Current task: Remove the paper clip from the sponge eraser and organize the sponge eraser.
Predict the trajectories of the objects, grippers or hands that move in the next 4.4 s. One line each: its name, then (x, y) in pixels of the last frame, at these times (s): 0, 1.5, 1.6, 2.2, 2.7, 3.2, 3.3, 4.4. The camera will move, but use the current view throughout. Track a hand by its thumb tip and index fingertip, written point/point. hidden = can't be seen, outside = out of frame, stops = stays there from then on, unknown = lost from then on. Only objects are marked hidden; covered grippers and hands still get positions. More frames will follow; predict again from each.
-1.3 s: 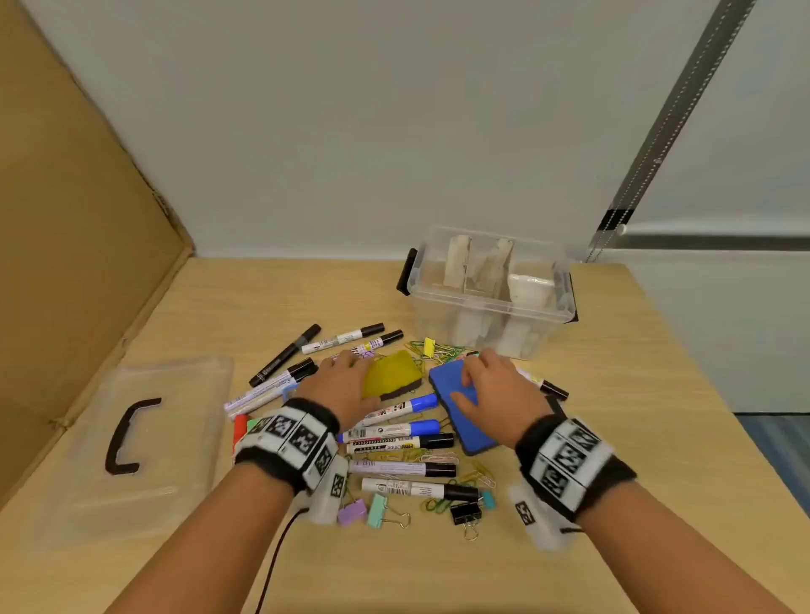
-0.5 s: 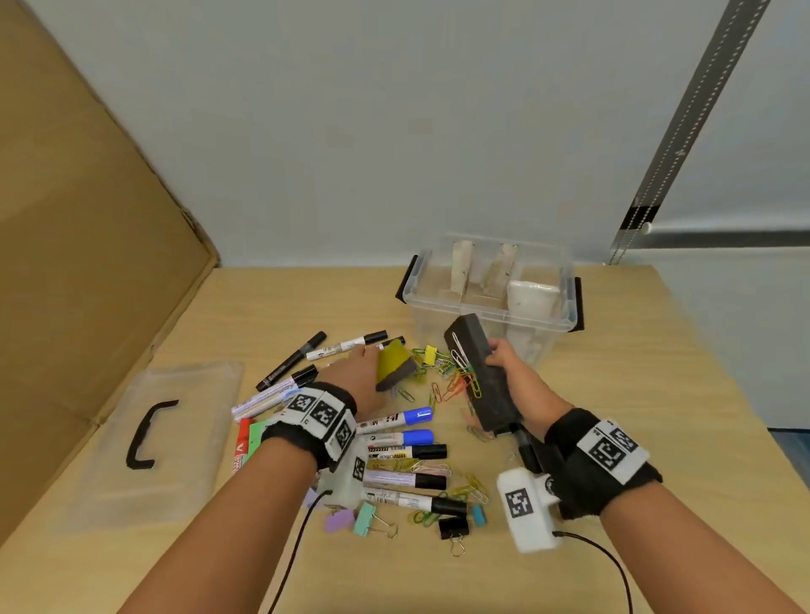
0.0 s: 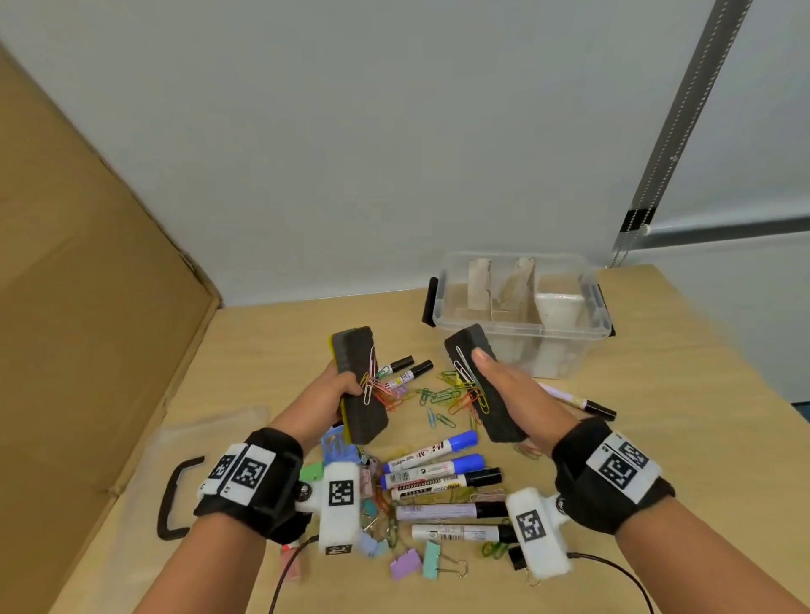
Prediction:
yellow sponge eraser: (358, 384) (368, 366) (371, 371) (370, 375) (370, 371) (368, 368) (370, 373) (372, 382)
blue sponge eraser: (485, 384) (436, 413) (430, 410) (419, 417) (427, 423) stops
cluster of pink, red and yellow paper clips: (373, 379) (378, 357) (382, 361) (384, 364) (377, 354) (376, 352) (377, 356) (382, 370)
left hand: (361, 386)/(367, 355) (352, 342)/(381, 347) (358, 345)/(389, 352) (362, 349)/(392, 356) (353, 344)/(386, 349) (351, 342)/(385, 347) (356, 345)/(386, 350) (359, 353)/(385, 358)
right hand: (475, 354)/(456, 379) (427, 434)/(419, 389) (420, 432)/(413, 380) (411, 441)/(404, 382) (416, 446)/(410, 393) (410, 453)/(405, 396) (413, 444)/(406, 387) (412, 450)/(410, 404)

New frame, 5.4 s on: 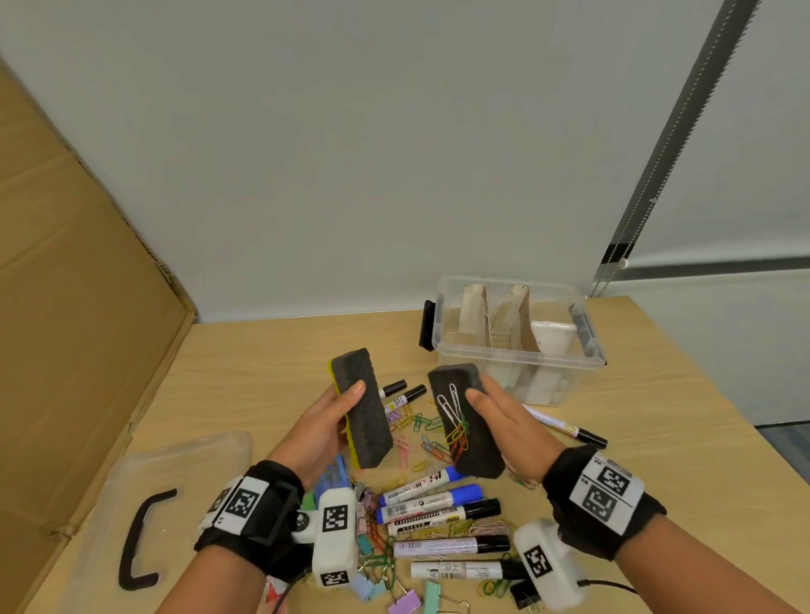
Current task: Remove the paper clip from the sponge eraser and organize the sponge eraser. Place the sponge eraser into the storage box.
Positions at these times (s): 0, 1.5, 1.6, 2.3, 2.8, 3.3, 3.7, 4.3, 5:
yellow sponge eraser: (362, 408) (348, 430) (353, 439) (352, 443) (337, 455) (337, 452) (350, 447) (374, 463) (392, 460)
blue sponge eraser: (466, 420) (377, 417) (381, 425) (379, 431) (364, 443) (365, 440) (378, 431) (394, 442) (416, 441)
black felt eraser with pink back: (613, 493) (613, 493) (613, 493) (613, 493) (602, 484) (616, 501) (609, 413) (541, 322) (513, 339)
cluster of white, green and yellow paper clips: (453, 419) (376, 391) (380, 399) hidden hidden hidden hidden hidden hidden
left hand: (361, 387)/(372, 376) (362, 395)/(378, 393) (370, 402)/(384, 399) (370, 415)/(378, 407) (357, 423)/(366, 419) (360, 421)/(369, 417) (372, 414)/(380, 412) (394, 426)/(386, 420) (421, 430)/(403, 417)
right hand: (466, 392)/(447, 385) (443, 449)/(427, 425) (432, 439)/(421, 419) (461, 459)/(435, 431) (574, 473)/(602, 450) (586, 478)/(607, 452) (598, 389)/(594, 368) (543, 316)/(525, 299) (515, 326)/(503, 327)

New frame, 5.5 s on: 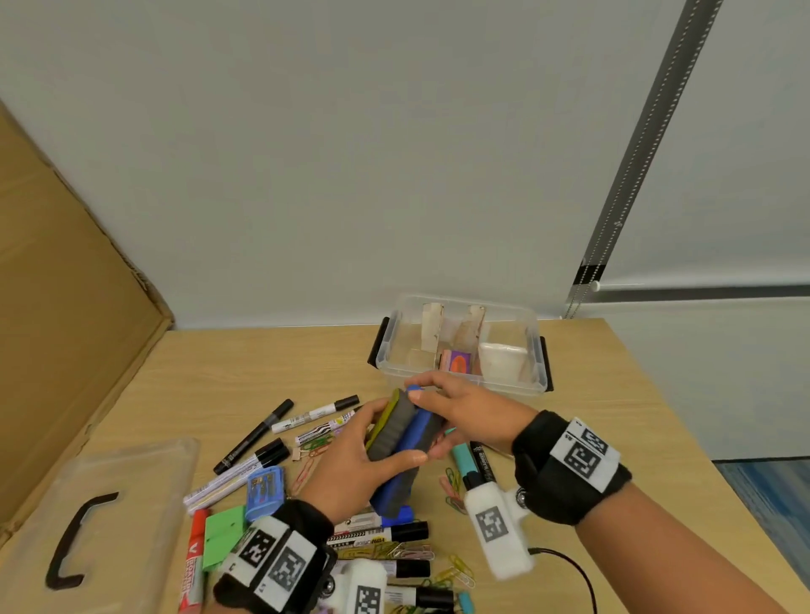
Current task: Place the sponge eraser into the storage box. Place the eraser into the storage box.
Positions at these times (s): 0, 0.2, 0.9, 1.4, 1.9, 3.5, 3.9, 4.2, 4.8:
yellow sponge eraser: (387, 433) (346, 434) (313, 457) (321, 448) (326, 446) (456, 348) stops
blue sponge eraser: (408, 453) (433, 374) (457, 325) (451, 346) (453, 357) hidden hidden hidden hidden
left hand: (426, 453)/(407, 400) (385, 438)/(371, 403) (351, 443)/(336, 423) (358, 441)/(343, 425) (362, 441)/(345, 420) (411, 362)/(386, 332) (412, 363)/(388, 334) (413, 365)/(388, 333) (269, 512)/(270, 481)
right hand: (410, 398)/(403, 387) (454, 339)/(446, 315) (465, 290)/(463, 278) (444, 316)/(451, 308) (449, 323)/(452, 317) (464, 324)/(465, 314) unknown

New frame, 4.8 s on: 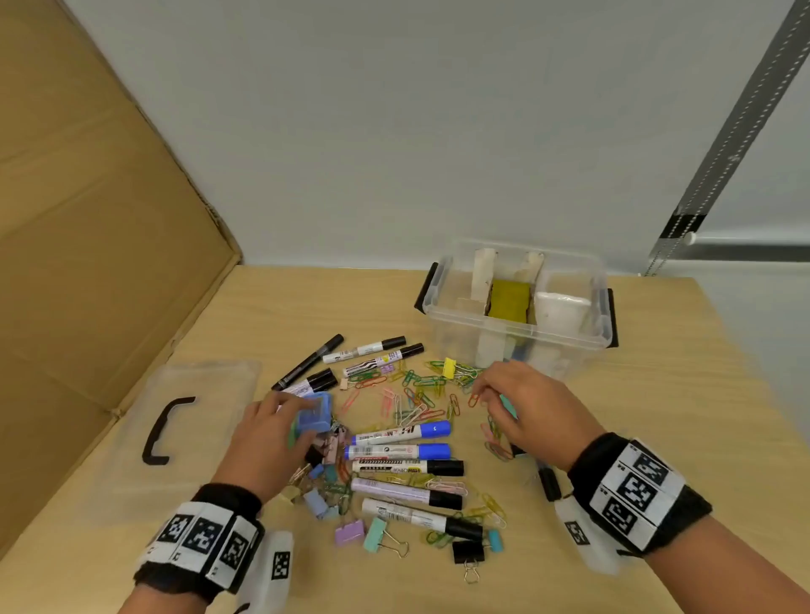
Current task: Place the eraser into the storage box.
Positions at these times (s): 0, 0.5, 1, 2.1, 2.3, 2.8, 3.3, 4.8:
small blue plastic eraser case: (314, 413) (315, 413) (344, 376) (505, 312) stops
small green plastic eraser case: (280, 442) (281, 444) (287, 431) (334, 382) (358, 370) (504, 311) (504, 292) (514, 295)
left hand: (317, 428)/(319, 401) (281, 465)/(289, 411) (289, 448)/(296, 400) (336, 405)/(334, 361) (358, 394)/(354, 345) (497, 333)/(487, 271) (472, 306)/(449, 269) (388, 346)/(378, 308)
right hand: (486, 397)/(474, 398) (323, 428)/(320, 390) (332, 402)/(342, 359) (505, 314)/(507, 286) (505, 275)/(494, 260) (499, 285)/(486, 305) (506, 293)/(509, 277) (524, 311)/(523, 315)

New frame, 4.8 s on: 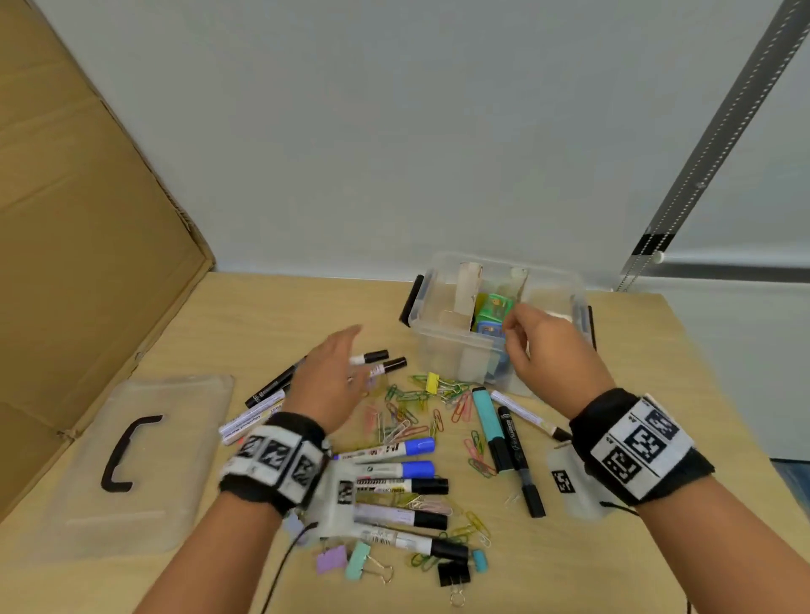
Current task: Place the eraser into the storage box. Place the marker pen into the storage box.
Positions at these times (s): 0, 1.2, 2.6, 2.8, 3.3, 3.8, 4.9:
teal highlighter: (492, 429) (462, 275) hidden hidden (436, 334) stops
red marker: hidden (282, 389) hidden hidden (461, 329) stops
thin white marker with black cap: (530, 417) (530, 417) (530, 417) (530, 417) (536, 415) (543, 413) (448, 331)
black marker: (520, 461) (520, 461) (520, 461) (520, 461) (530, 477) (478, 439) (371, 369)
left hand: (371, 363)/(361, 323) (291, 384)/(304, 368) (459, 305)/(456, 296) (477, 299)/(485, 273) (499, 445)/(538, 440) (473, 427)/(484, 414) (363, 383)/(365, 367)
right hand: (508, 329)/(508, 333) (461, 277)/(463, 263) (547, 345)/(566, 322) (547, 348)/(558, 328) (563, 426)/(567, 401) (555, 421)/(557, 417) (516, 306)/(525, 282)

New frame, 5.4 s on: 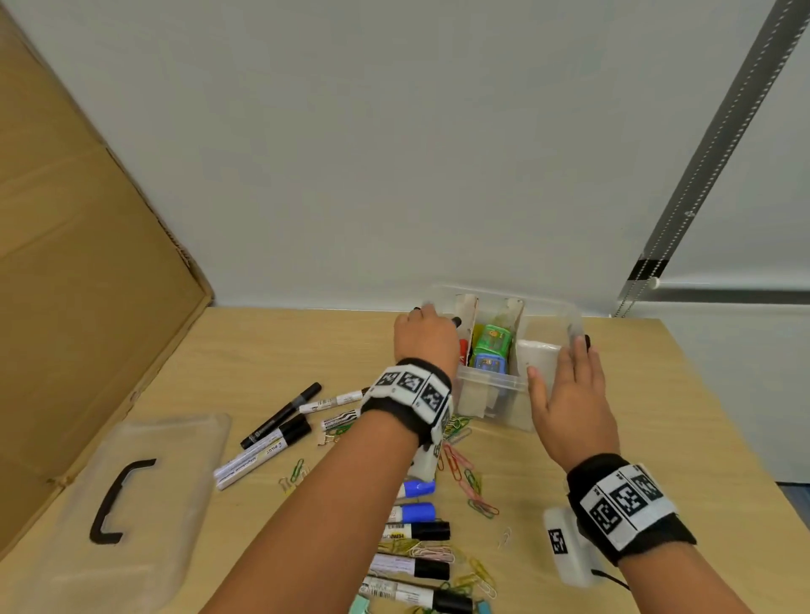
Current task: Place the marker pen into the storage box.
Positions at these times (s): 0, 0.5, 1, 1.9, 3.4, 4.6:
black marker: (445, 320) (435, 347) stops
black-capped marker with red and black label: (405, 530) (405, 530) (405, 530) (397, 525) (446, 348) (446, 348)
white marker with blue cap: (416, 487) (416, 487) (416, 487) (390, 494) (359, 405) (444, 361)
white marker with blue cap: (409, 513) (409, 513) (409, 513) (391, 507) (360, 418) (350, 405)
left hand: (444, 332)/(437, 328) (431, 384)/(430, 384) (391, 503)/(393, 479) (381, 508)/(388, 482) (370, 417)/(374, 410) (352, 425)/(358, 380)
right hand: (535, 371)/(567, 346) (534, 372)/(562, 349) (435, 501)/(433, 496) (436, 524)/(437, 508) (409, 397)/(402, 391) (498, 338)/(508, 322)

